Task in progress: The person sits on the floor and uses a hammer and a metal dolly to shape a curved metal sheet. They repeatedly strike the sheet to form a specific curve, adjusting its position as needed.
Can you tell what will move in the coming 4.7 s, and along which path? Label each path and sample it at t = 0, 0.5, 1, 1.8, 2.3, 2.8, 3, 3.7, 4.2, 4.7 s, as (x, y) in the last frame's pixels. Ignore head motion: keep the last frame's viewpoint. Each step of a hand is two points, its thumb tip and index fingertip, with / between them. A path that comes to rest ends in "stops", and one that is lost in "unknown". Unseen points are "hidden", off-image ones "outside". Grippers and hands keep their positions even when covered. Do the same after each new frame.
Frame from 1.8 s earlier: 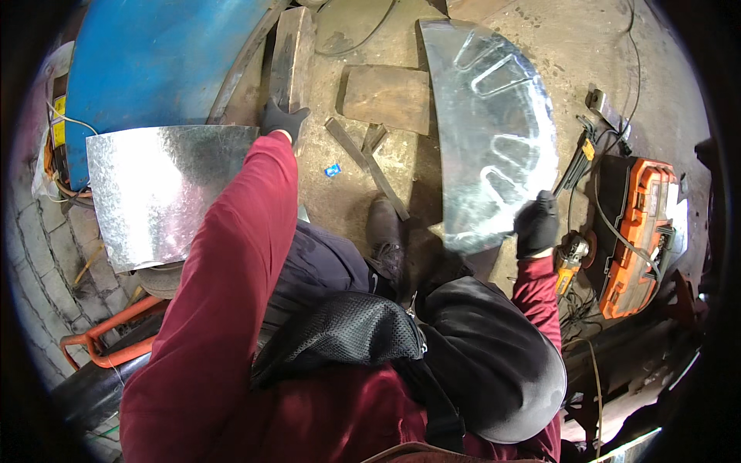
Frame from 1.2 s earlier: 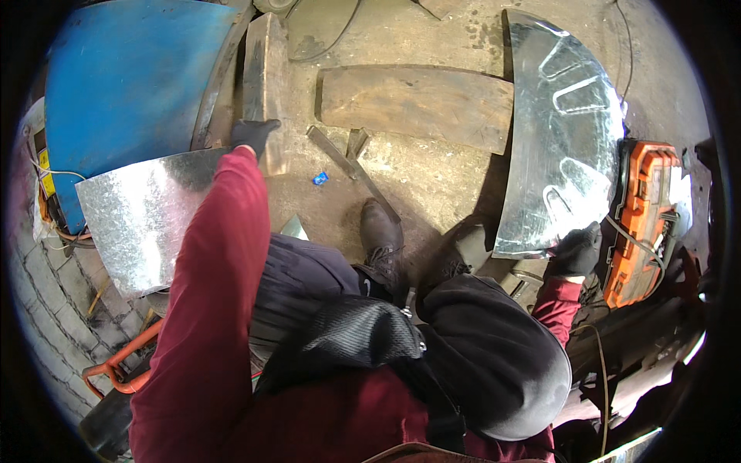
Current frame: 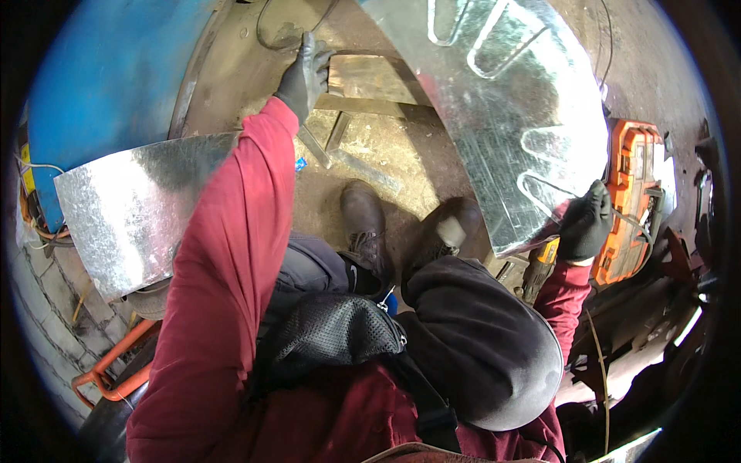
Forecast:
semicircular ribbed metal sheet: (515, 110) (393, 111) (381, 109) (324, 99) (316, 99) (427, 98) (445, 100) (438, 121) (437, 122) (441, 128)
thick wooden block: (388, 79) (388, 79) (388, 79) (494, 112) (451, 102) (320, 106) stops
flat steel bar dolly: (313, 145) (313, 145) (313, 145) (313, 145) (313, 145) (313, 145) (313, 145) (313, 145) (313, 145) (331, 214)
left hand: (311, 34)/(327, 48) (337, 98)/(343, 99) (341, 117)/(336, 112) (260, 104)/(272, 104) (246, 100)/(254, 100) (351, 70)/(348, 78) (365, 91)/(327, 73) (298, 141)/(292, 145) (313, 134)/(306, 146) (311, 164)/(310, 165)
right hand: (600, 184)/(588, 196) (472, 110)/(473, 105) (442, 181)/(465, 152) (556, 119)/(579, 111) (517, 118)/(528, 109) (473, 150)/(477, 143) (475, 155)/(483, 145) (486, 148)/(500, 132) stops

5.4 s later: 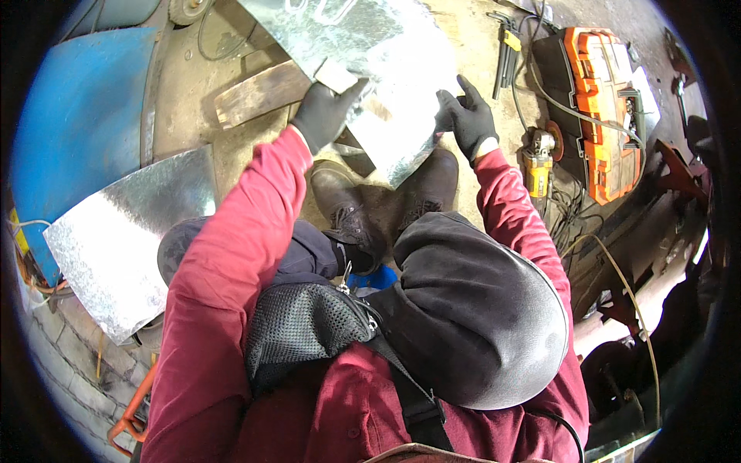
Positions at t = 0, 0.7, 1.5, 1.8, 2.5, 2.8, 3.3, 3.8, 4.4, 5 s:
flat steel bar dolly: (350, 88) (399, 136) (360, 153) (362, 140) (354, 111) (337, 91) (374, 101) (375, 119) (349, 52) (396, 136)
metal-handled hammer: hidden hidden hidden hidden (539, 139) (496, 121) (471, 125) (473, 119) (479, 123) (488, 124)
left hand: (363, 85)/(364, 84) (366, 100)/(360, 99) (381, 113)/(360, 114) (385, 109)/(373, 108) (373, 94)/(361, 117) (357, 61)/(364, 73) (390, 96)/(386, 94) (388, 122)/(383, 109) (371, 36)/(375, 42) (406, 138)/(408, 120)
right hand: (444, 97)/(456, 84) (484, 179)/(496, 169) (492, 243)/(495, 242) (509, 244)/(511, 242) (530, 173)/(528, 177) (505, 168)/(508, 166) (488, 165)/(494, 159) (489, 160)/(496, 157) (488, 166)/(492, 167) (505, 165)/(514, 166)

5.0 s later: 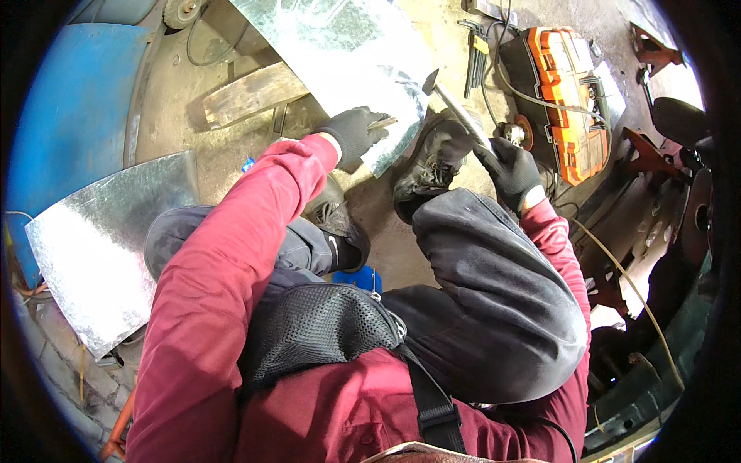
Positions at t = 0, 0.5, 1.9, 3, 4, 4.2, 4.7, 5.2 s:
flat steel bar dolly: (381, 122) (388, 114) (343, 20) (357, 31) (372, 36) (366, 32) (357, 31) (371, 31)
metal-handled hammer: (461, 115) (476, 117) (542, 96) (526, 99) (440, 42) (534, 28) (476, 13) outside
left hand: (385, 133)/(386, 118) (391, 125)/(391, 113) (356, 42)/(348, 39) (362, 43)/(358, 40) (377, 54)/(368, 45) (359, 49)/(360, 40) (362, 46)/(351, 39) (371, 47)/(369, 42)
right hand: (479, 149)/(487, 152) (493, 158)/(499, 158) (540, 141)/(535, 147) (526, 146)/(520, 146) (485, 97)/(476, 52) (538, 58)/(536, 4) (507, 79)/(503, 28) (556, 50)/outside

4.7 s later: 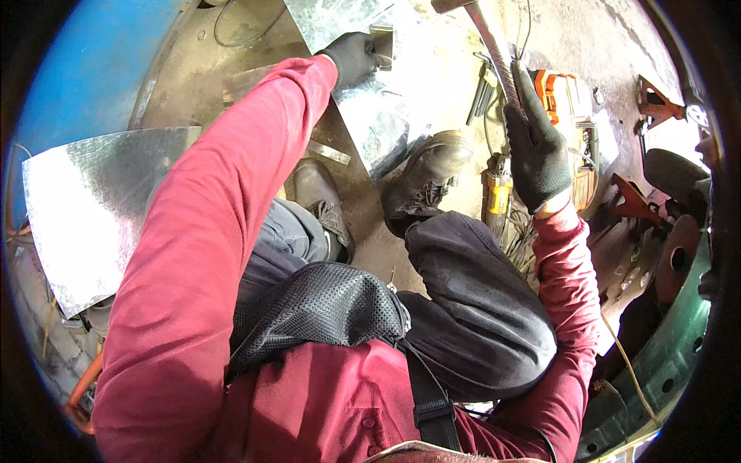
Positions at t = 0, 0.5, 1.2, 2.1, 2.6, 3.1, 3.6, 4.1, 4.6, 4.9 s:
flat steel bar dolly: (382, 46) (395, 48) (387, 47) (399, 50) (394, 54) (416, 59) (406, 52) (393, 48) (410, 54) (426, 61)
metal-handled hammer: (496, 52) (560, 31) (495, 43) (558, 26) (503, 56) (479, 64) (565, 42) (498, 59) (540, 71) (641, 113)
left hand: (384, 61)/(375, 52) (392, 64)/(391, 58) (395, 70)/(381, 63) (401, 67)/(388, 64) (402, 72)/(386, 64) (418, 72)/(404, 67) (405, 73)/(402, 64) (400, 68)/(382, 57) (421, 74)/(397, 67) (421, 73)/(412, 68)
right hand: (511, 114)/(516, 69) (557, 95)/(571, 48) (511, 106)/(517, 63) (554, 97)/(576, 50) (517, 114)/(526, 72) (501, 138)/(500, 93) (556, 109)/(577, 64) (514, 116)/(523, 74) (548, 120)/(553, 95) (557, 140)/(569, 109)

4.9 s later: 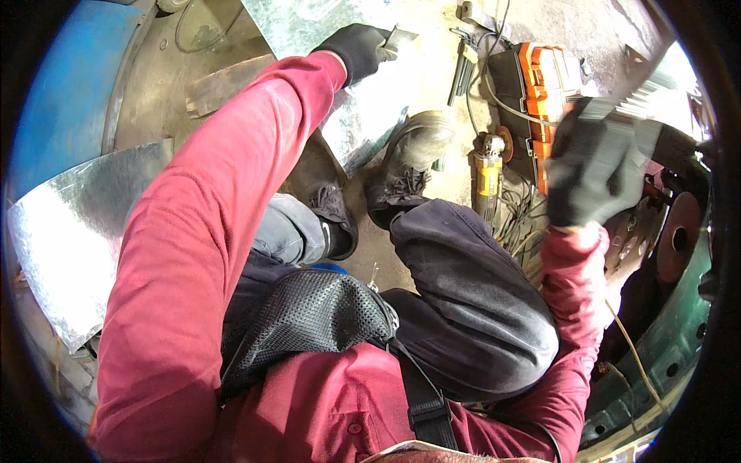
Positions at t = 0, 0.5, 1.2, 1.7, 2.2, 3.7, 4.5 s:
flat steel bar dolly: (397, 42) (335, 17) (365, 33) (370, 34) (365, 36) (379, 39) (383, 37)
metal-handled hammer: (643, 90) (491, 68) (605, 35) (579, 16) (493, 38) (525, 26) (632, 26)
left hand: (393, 55)/(383, 50) (352, 26)/(336, 28) (369, 53)/(352, 52) (370, 50)/(368, 47) (377, 54)/(358, 49) (390, 55)/(369, 62) (384, 53)/(367, 54)
right hand: (550, 120)/(561, 86) (503, 113)/(508, 85) (568, 85)/(580, 56) (565, 83)/(582, 46) (509, 95)/(519, 53) (535, 89)/(548, 48) (612, 91)/(622, 54)

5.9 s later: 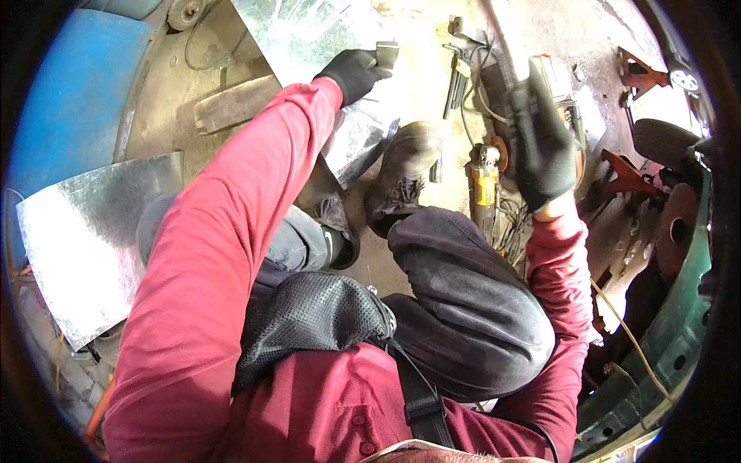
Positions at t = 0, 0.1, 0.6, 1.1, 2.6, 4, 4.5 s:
flat steel bar dolly: (386, 57) (393, 58) (336, 63) (287, 106) (289, 119) (339, 57) (368, 44)
metal-handled hammer: (509, 46) (582, 44) (472, 91) (434, 102) (415, 103) (446, 100) (516, 77)
left hand: (392, 76)/(374, 71) (394, 74)/(381, 73) (352, 75)/(339, 86) (311, 115)/(308, 112) (299, 125)/(293, 118) (354, 72)/(344, 71) (371, 63)/(364, 59)
right hand: (513, 104)/(525, 65) (563, 101)/(573, 66) (484, 129)/(490, 105) (447, 121)/(448, 109) (431, 132)/(433, 114) (460, 131)/(461, 113) (518, 103)/(516, 79)

